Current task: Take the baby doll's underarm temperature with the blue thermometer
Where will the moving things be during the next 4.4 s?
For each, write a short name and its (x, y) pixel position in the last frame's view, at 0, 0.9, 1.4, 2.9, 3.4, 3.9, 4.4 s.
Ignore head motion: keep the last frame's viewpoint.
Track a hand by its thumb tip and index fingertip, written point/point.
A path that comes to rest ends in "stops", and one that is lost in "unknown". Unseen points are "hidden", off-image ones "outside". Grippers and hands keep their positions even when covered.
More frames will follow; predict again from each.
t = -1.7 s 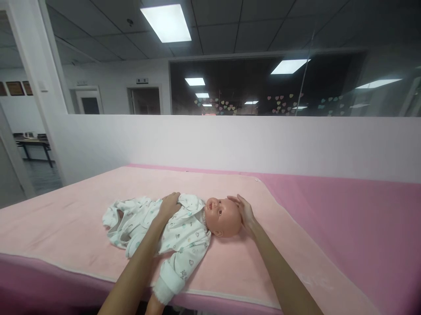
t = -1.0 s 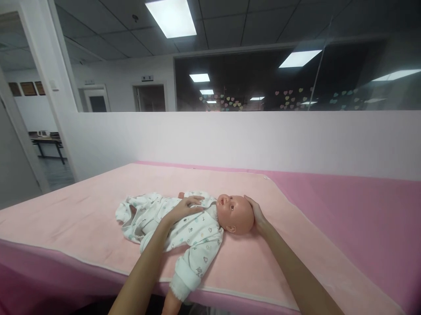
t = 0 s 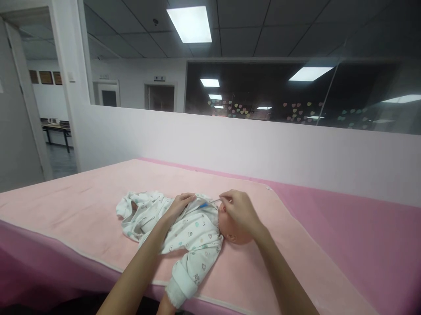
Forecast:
blue-tipped thermometer: (214, 201) (245, 261) stops
left hand: (196, 196)/(198, 197) (205, 212)/(208, 209) (202, 203)/(204, 205) (202, 211)/(205, 207) (202, 211)/(204, 208) (203, 216)/(206, 209) (192, 225)/(197, 213)
right hand: (219, 200)/(217, 203) (261, 283)/(255, 278) (203, 216)/(198, 212) (204, 216)/(204, 206) (206, 215)/(202, 215) (208, 213)/(210, 205) (194, 215)/(192, 205)

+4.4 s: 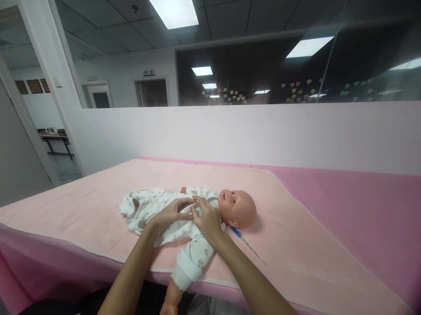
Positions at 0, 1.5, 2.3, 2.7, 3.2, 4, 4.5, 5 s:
left hand: (193, 216)/(198, 204) (188, 211)/(190, 210) (186, 212)/(189, 211) (186, 211)/(188, 211) (184, 213)/(186, 208) (184, 213)/(188, 204) (185, 213)/(189, 213) (180, 208)/(186, 210)
right hand: (195, 207)/(192, 198) (194, 206)/(193, 210) (194, 207)/(193, 209) (194, 206)/(193, 209) (194, 207)/(193, 209) (195, 207)/(194, 210) (194, 209)/(193, 206) (193, 209)/(193, 204)

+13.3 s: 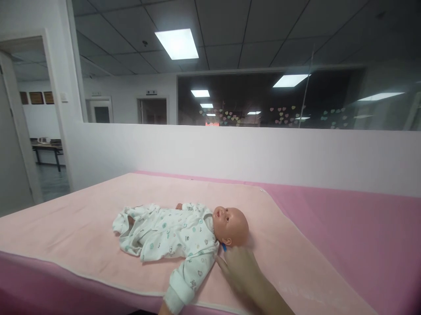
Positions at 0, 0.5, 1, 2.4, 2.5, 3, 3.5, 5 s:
right hand: (220, 250)/(225, 260) (202, 223)/(196, 217) (200, 223)/(196, 219) (199, 224)/(193, 215) (199, 224)/(193, 216) (200, 223)/(193, 213) (200, 221)/(194, 214) (189, 224)/(186, 219)

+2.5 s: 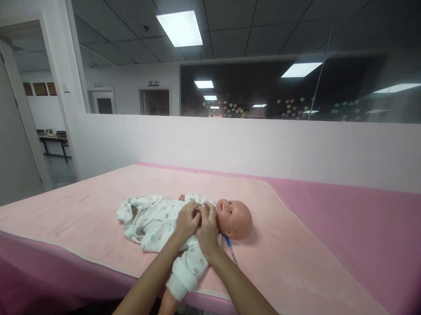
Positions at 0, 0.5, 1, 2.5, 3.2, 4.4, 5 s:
left hand: (199, 211)/(201, 214) (198, 209)/(203, 209) (197, 207)/(203, 207) (183, 217)/(186, 213) (184, 217)/(185, 218) (182, 215)/(185, 214) (168, 219)/(168, 221)
right hand: (201, 216)/(195, 208) (202, 215)/(196, 206) (203, 213)/(197, 206) (191, 215)/(188, 211) (191, 217)/(188, 219) stops

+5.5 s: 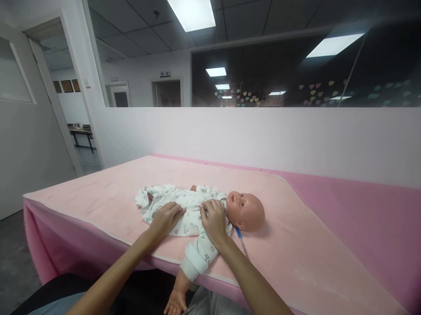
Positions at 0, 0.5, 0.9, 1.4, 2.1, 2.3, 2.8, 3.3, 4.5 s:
white patterned baby onesie: (192, 216) (192, 215) (191, 211) (188, 207) (186, 203) (187, 207) (191, 203) (191, 212) (194, 203)
left hand: (183, 210)/(181, 214) (179, 207)/(178, 212) (172, 208)/(177, 209) (169, 203)/(169, 206) (177, 216)/(177, 206) (179, 220)/(175, 210) (191, 215)/(191, 207) (181, 232)/(178, 222) (174, 187)/(174, 184)
right hand: (202, 205)/(201, 208) (203, 206)/(202, 210) (204, 204)/(202, 209) (203, 206)/(200, 208) (199, 194)/(200, 191) (199, 188)/(199, 185) (194, 162)/(195, 168) (200, 199)/(197, 197) (234, 212)/(229, 206)

